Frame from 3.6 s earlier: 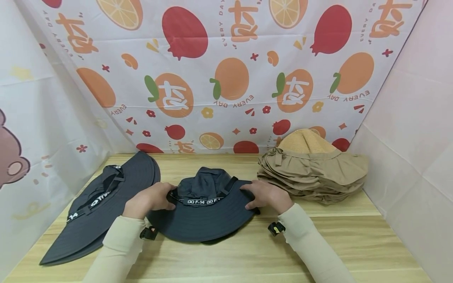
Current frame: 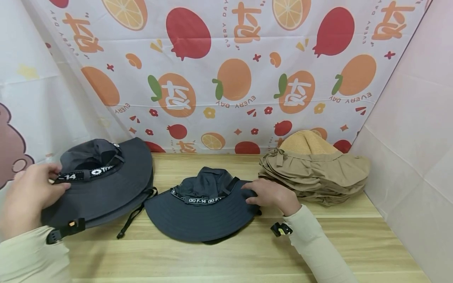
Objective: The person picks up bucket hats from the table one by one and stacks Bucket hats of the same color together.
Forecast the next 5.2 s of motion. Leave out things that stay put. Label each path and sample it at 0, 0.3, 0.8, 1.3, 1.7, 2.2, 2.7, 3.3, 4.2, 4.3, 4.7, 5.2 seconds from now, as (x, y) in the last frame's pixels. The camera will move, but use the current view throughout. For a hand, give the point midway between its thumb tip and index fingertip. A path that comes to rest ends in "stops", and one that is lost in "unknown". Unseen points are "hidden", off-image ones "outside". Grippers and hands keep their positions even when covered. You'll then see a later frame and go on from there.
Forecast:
dark gray bucket hat with chin strap: (98, 182) (95, 174) (111, 170) (147, 170) (175, 177) (193, 187) (196, 197) (200, 195) (204, 189) (203, 189) (201, 189) (203, 193)
left hand: (45, 177) (45, 174) (61, 171) (89, 171) (119, 176) (136, 185) (140, 187) (150, 178) (139, 177) (137, 174) stops
right hand: (232, 197) (233, 197) (233, 195) (233, 191) (234, 177) (242, 162) (238, 171) (247, 173) (252, 164) (251, 163) (253, 165) (254, 167)

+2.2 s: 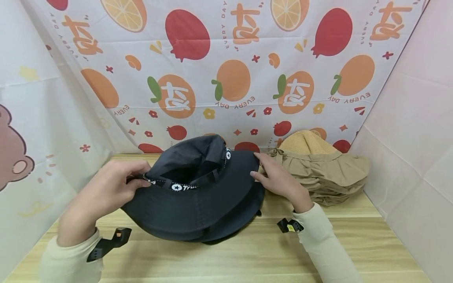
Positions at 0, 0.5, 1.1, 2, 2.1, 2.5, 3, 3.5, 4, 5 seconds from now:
dark gray bucket hat with chin strap: (193, 187) (196, 197) (199, 195) (204, 189) (203, 189) (201, 189) (203, 193) (201, 196) (201, 198) (202, 201)
left hand: (136, 185) (140, 188) (150, 179) (138, 178) (137, 175) (135, 172) (135, 174) (133, 176) (133, 177) (135, 181)
right hand: (241, 163) (238, 171) (246, 173) (252, 164) (251, 163) (253, 166) (253, 167) (248, 172) (248, 173) (246, 178)

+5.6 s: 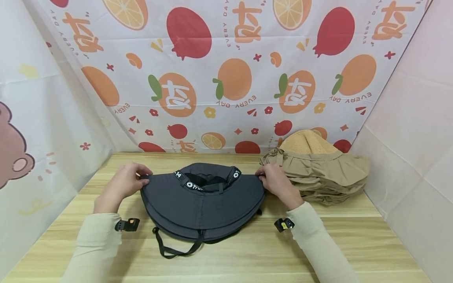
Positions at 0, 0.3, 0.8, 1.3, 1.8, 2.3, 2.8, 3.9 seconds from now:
right hand: (246, 176) (244, 178) (243, 178) (238, 182) (233, 189) (234, 191) (232, 193) unknown

